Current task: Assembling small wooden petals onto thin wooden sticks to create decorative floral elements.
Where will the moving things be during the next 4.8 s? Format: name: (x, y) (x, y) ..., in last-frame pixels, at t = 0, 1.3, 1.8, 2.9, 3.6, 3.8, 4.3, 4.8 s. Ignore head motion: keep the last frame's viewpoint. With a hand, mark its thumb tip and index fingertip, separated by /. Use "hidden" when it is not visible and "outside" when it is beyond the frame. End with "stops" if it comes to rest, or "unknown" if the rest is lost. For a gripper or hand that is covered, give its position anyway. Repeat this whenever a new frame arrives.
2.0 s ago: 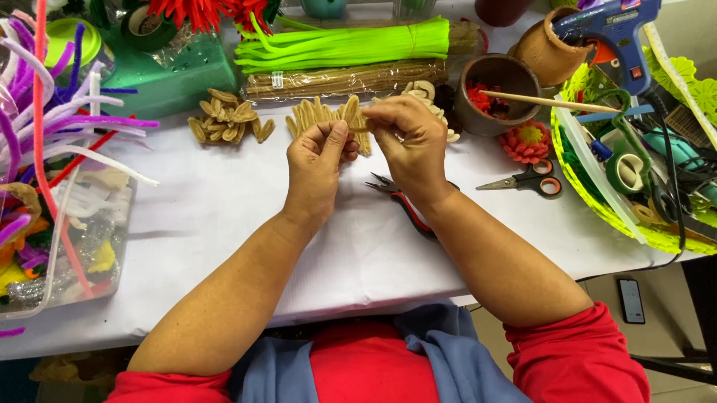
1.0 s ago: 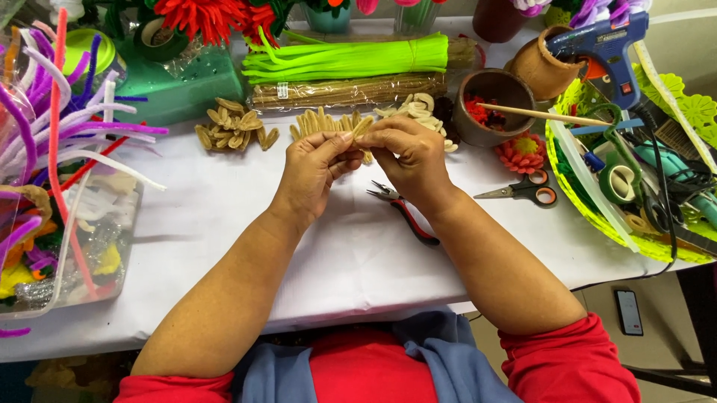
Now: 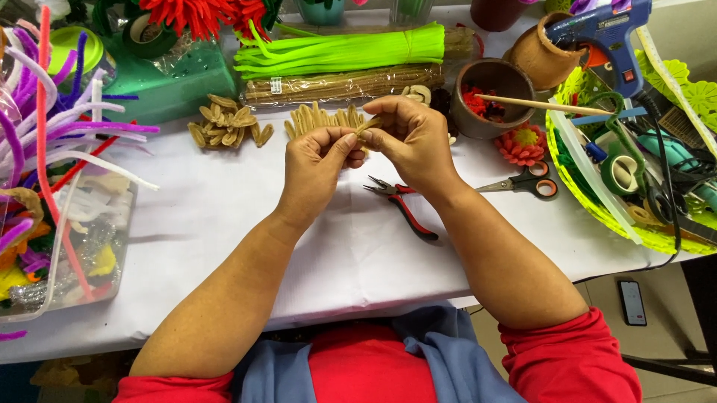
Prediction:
tan pipe-cleaner petal piece: (364, 131) (354, 130) (357, 126) (357, 129) (366, 147) (367, 149) (377, 153) (379, 160)
left hand: (354, 135)/(359, 134) (345, 132)/(348, 138) (350, 133)/(352, 135) (356, 139)/(358, 147) (365, 161)/(363, 166) (366, 163)/(364, 168) (369, 163)/(367, 169) (368, 169)/(366, 175)
right hand: (362, 133)/(365, 108) (358, 137)/(354, 133) (357, 131)/(353, 129) (369, 139)/(367, 123) (371, 150)/(371, 138) (371, 151)/(371, 141) (381, 136)/(374, 124) (379, 146)/(379, 141)

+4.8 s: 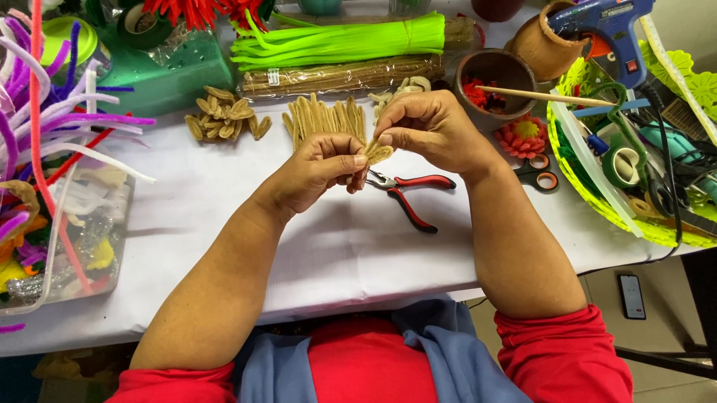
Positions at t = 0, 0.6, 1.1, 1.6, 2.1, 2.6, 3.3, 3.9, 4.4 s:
tan pipe-cleaner petal piece: (378, 152) (351, 110) (354, 134) (316, 100) (322, 109) (321, 106) (316, 106) (321, 110) (321, 112)
red and black pliers: (403, 190) (403, 190) (403, 190) (404, 191) (375, 144) (345, 144) (344, 134) (348, 126) (347, 128)
left hand: (367, 161)/(365, 168) (347, 121)/(348, 126) (362, 142)/(358, 137) (321, 108)/(325, 96) (331, 111)/(340, 109) (333, 112)/(335, 112) (326, 104)/(328, 107) (335, 105)/(333, 114) (331, 111)/(335, 112)
right hand: (378, 138)/(378, 133) (358, 129)/(358, 118) (368, 137)/(368, 138) (411, 207)/(411, 180) (377, 150)/(371, 131) (350, 153)/(327, 151) (340, 156)/(335, 140) (347, 143)/(347, 154) (346, 150)/(342, 136)

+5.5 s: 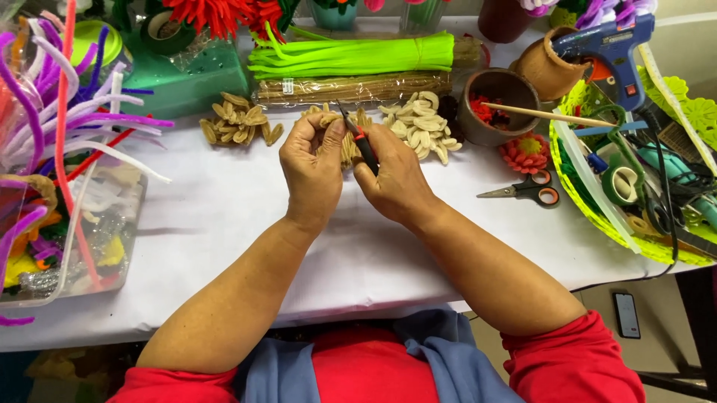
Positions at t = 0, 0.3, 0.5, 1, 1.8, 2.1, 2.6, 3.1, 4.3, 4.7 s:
tan pipe-cleaner petal piece: (328, 119) (327, 118) (332, 118) (332, 116) (331, 116) (329, 116) (326, 118) (270, 88) (384, 118) (361, 130)
red and black pliers: (361, 139) (358, 138) (366, 133) (365, 135) (367, 135) (364, 137) (364, 138) (378, 143) (393, 195) (393, 195)
left hand: (338, 118)/(340, 123) (334, 116)/(337, 121) (337, 116)/(339, 118) (338, 116)/(340, 118) (341, 116)/(344, 117) (342, 116)/(340, 121) (342, 120)/(342, 123) (281, 86)/(281, 83) (372, 137)/(369, 129) (365, 130)/(365, 132)
right hand: (358, 161)/(355, 144) (356, 161)/(352, 141) (365, 154)/(362, 145) (359, 160)/(356, 139) (367, 158)/(363, 149) (367, 160)/(363, 148) (364, 164)/(360, 148) (379, 167)/(375, 147) (392, 118)/(392, 124) (370, 132)/(372, 140)

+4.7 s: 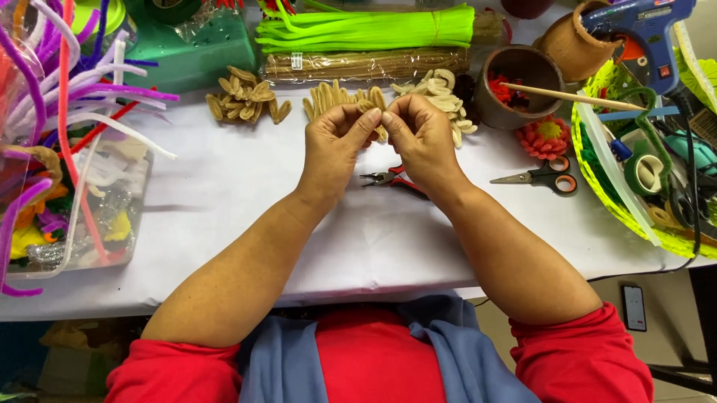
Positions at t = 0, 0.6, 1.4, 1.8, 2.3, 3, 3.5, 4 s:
tan pipe-cleaner petal piece: (373, 109) (244, 79) stops
tan pipe-cleaner strand: hidden hidden (315, 110) (316, 93) (354, 99) (368, 122) (375, 110) (398, 113)
left hand: (377, 109)/(377, 111) (239, 69)/(232, 61) (314, 117)/(304, 86) (314, 102)/(315, 77) (350, 111)/(355, 74) (373, 102)/(365, 99) (358, 99)/(358, 95) (388, 134)/(390, 127)
right hand: (383, 111)/(384, 120) (388, 110)/(387, 102) (362, 151)/(340, 135) (364, 139)/(352, 129) (369, 122)/(359, 134) (372, 132)/(368, 131) (393, 111)/(388, 99) (391, 104)/(394, 92)

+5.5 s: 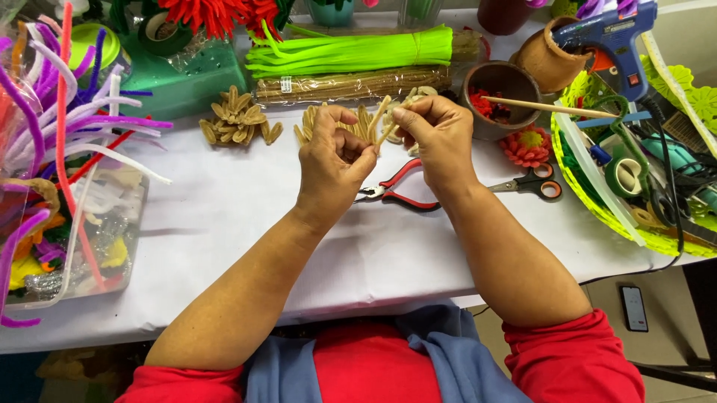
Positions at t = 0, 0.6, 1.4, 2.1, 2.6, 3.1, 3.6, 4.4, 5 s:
tan pipe-cleaner strand: (380, 125) (371, 111) (383, 115) (377, 127) (388, 124) (388, 129) (387, 129) (383, 138) (385, 135)
left hand: (372, 148)/(354, 123) (355, 127)/(328, 105) (362, 129)/(333, 84) (363, 133)/(325, 84) (365, 138)/(332, 91) (362, 131)/(343, 94) (371, 143)/(371, 139) (365, 148)/(370, 150) (377, 160)/(380, 163)
right hand: (393, 108)/(400, 116) (378, 118)/(381, 116) (375, 121)/(371, 126) (375, 129)/(372, 137) (377, 124)/(379, 127) (373, 126)/(377, 119) (375, 125)/(377, 119) (371, 136)/(371, 127) (381, 129)/(371, 128)

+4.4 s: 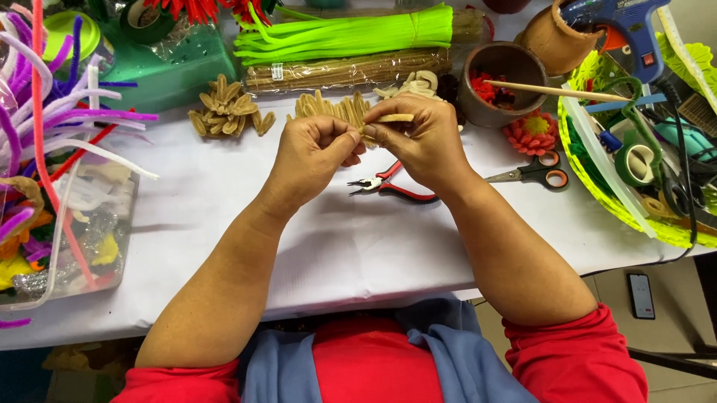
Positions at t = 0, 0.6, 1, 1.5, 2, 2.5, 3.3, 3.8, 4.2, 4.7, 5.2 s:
tan pipe-cleaner strand: (376, 127) (379, 123) (363, 107) (367, 108) (375, 120) (367, 118) (357, 105) (359, 105) (367, 107) (369, 110) (363, 116)
left hand: (358, 137)/(364, 140) (371, 150)/(375, 153) (354, 130)/(360, 134) (356, 132)/(361, 141) (361, 130)/(365, 136) (355, 124)/(357, 130) (347, 117)/(349, 124) (347, 117)/(349, 124) (356, 115)/(354, 110) (360, 116)/(358, 119) (351, 121)/(351, 124)
right hand: (363, 124)/(364, 116) (374, 117)/(363, 116) (365, 139)/(369, 110) (369, 123)/(364, 128) (372, 131)/(372, 137) (357, 128)/(359, 117) (368, 118)/(368, 118) (369, 117)/(369, 122) (371, 113)/(371, 112) (378, 101)/(385, 89) (365, 119)/(379, 116)

